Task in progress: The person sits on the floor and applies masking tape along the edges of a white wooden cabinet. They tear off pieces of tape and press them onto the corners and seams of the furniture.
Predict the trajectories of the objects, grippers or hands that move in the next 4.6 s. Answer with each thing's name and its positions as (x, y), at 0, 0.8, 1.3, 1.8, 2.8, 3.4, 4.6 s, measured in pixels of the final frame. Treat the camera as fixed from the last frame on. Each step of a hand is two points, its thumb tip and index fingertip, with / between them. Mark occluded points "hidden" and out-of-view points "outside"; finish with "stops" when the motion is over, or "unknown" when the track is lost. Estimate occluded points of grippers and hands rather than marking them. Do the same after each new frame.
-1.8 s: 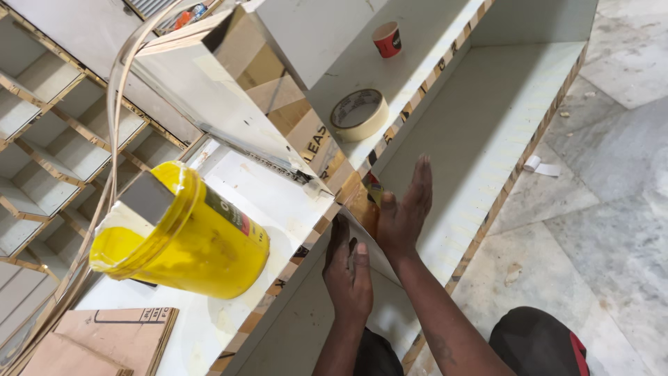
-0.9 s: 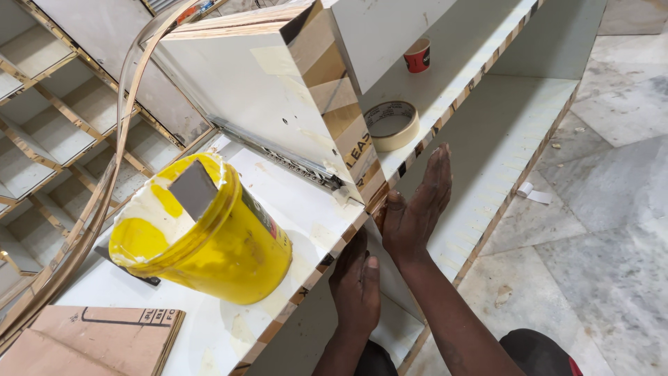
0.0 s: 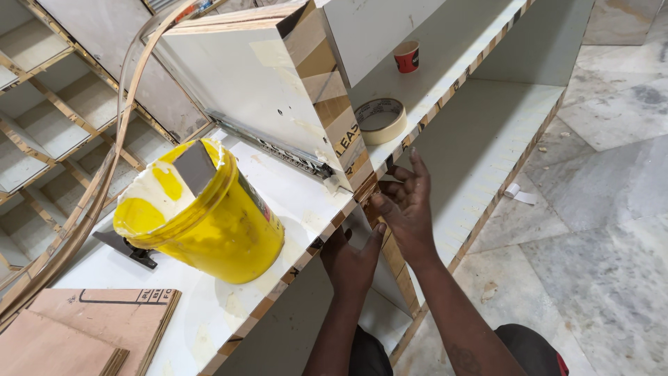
left hand: (383, 226)/(342, 214) (380, 230)/(348, 218) (382, 224)/(342, 212) (378, 219)/(338, 211) (376, 215)/(345, 217) (373, 217)/(346, 212) (364, 210)/(357, 213)
right hand: (376, 198)/(415, 153) (367, 193)/(407, 153) (405, 202)/(414, 184) (424, 256)/(425, 244) (384, 178)/(376, 171) (432, 248)/(429, 241) (367, 225)/(384, 196)

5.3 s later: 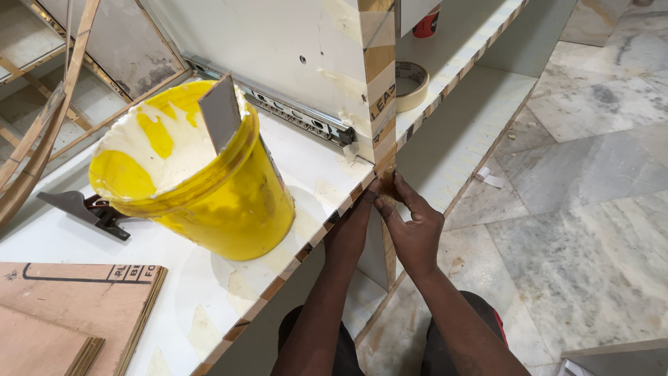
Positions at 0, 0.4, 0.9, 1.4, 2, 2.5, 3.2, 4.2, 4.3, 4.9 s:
left hand: (375, 186)/(364, 179) (381, 182)/(378, 182) (361, 197)/(353, 208) (363, 205)/(349, 206) (380, 195)/(383, 222) (406, 188)/(388, 191) (376, 202)/(376, 218) (405, 267)/(373, 243) (414, 276)/(377, 248) (428, 238)/(414, 198)
right hand: (379, 203)/(396, 174) (378, 204)/(396, 172) (382, 209)/(400, 177) (385, 213)/(407, 175) (390, 216)/(405, 182) (394, 214)/(422, 175) (391, 214)/(424, 175) (408, 260)/(413, 246) (412, 252)/(418, 242) (429, 253)/(417, 229)

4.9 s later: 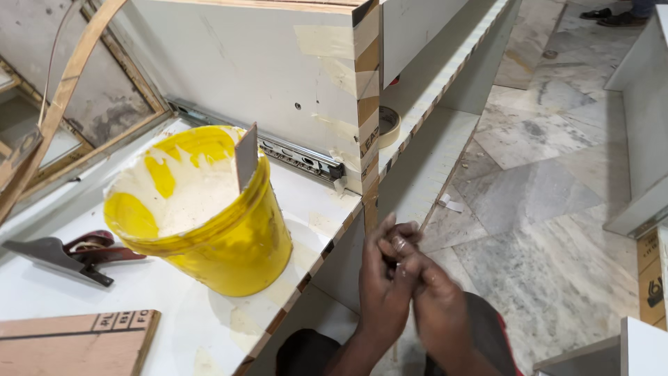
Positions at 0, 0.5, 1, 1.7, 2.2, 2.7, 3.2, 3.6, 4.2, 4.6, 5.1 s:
roll of cream masking tape: (387, 126) (387, 126) (387, 126) (387, 126) (387, 126) (387, 126) (387, 126) (387, 126) (387, 126) (444, 209) (421, 252)
left hand: (411, 258)/(394, 222) (453, 201)/(459, 227) (525, 227)/(492, 180) (538, 283)/(503, 238) (366, 230)/(349, 224) (369, 238)/(345, 223) (376, 240)/(352, 222) (383, 241)/(359, 219) (360, 253)/(353, 250) (396, 273)/(389, 273) (399, 265)/(393, 260)
right hand: (409, 272)/(396, 251) (446, 274)/(446, 236) (538, 222)/(496, 187) (513, 190)/(488, 168) (380, 216)/(379, 195) (388, 218)/(384, 206) (395, 212)/(400, 189) (396, 207)/(401, 188) (419, 140)/(418, 117) (470, 232)/(481, 207) (446, 277)/(449, 251)

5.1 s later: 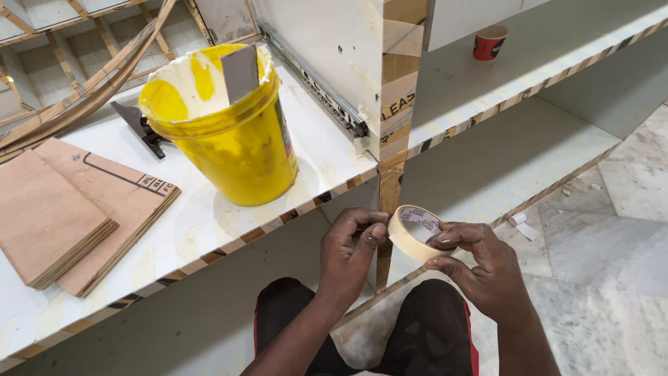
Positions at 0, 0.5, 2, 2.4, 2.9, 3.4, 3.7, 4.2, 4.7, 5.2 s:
roll of cream masking tape: (421, 233) (418, 235) (456, 171) (452, 153) (450, 151) (446, 152) (440, 156) hidden hidden hidden
left hand: (381, 228)/(384, 224) (393, 239)/(385, 233) (366, 209)/(364, 207) (359, 205)/(355, 198) (352, 200)/(350, 195) (350, 201)/(348, 197) (347, 200)/(345, 196) (337, 188)/(322, 183) (341, 188)/(336, 180) (355, 186)/(333, 175)
right hand: (432, 264)/(446, 241) (420, 268)/(434, 244) (444, 195)/(442, 178) (430, 168)/(436, 153) (422, 163)/(444, 152) (423, 160)/(444, 146) (419, 156)/(442, 145) (416, 149)/(434, 166) (394, 147)/(406, 134) (394, 149)/(405, 136)

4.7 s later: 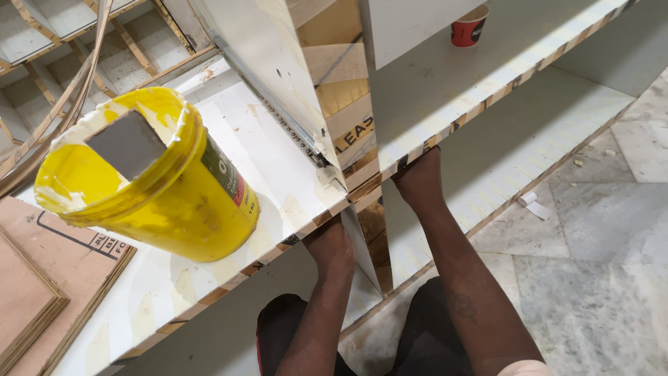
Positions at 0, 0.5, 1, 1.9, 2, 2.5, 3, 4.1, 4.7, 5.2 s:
roll of cream masking tape: hidden hidden hidden hidden hidden hidden hidden hidden (410, 187) (394, 192)
left hand: (324, 206)/(320, 195) (337, 205)/(313, 194) (329, 204)/(316, 192) (395, 218)/(347, 207) (393, 217)/(345, 205) (398, 210)/(328, 197) (386, 202)/(329, 192) (353, 217)/(360, 214) (347, 204)/(337, 189) (359, 220)/(353, 200)
right hand: (376, 157)/(387, 140) (377, 156)/(388, 139) (379, 160)/(385, 140) (373, 162)/(377, 133) (378, 166)/(379, 134) (372, 177)/(380, 138) (375, 176)/(374, 159) (371, 170)/(362, 159) (391, 211)/(416, 162) (365, 209)/(397, 161)

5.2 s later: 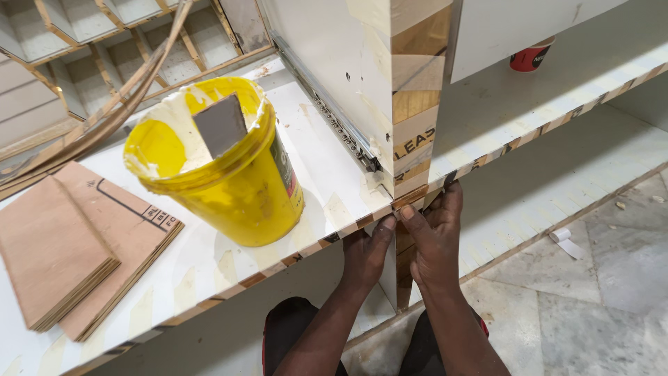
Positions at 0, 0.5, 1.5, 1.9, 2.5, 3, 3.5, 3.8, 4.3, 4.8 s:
left hand: (390, 222)/(384, 203) (386, 225)/(377, 195) (371, 198)/(365, 191) (374, 209)/(363, 197) (370, 227)/(367, 214) (371, 229)/(368, 212) (361, 237)/(365, 217) (384, 225)/(378, 207) (392, 210)/(385, 193) (395, 220)/(390, 203)

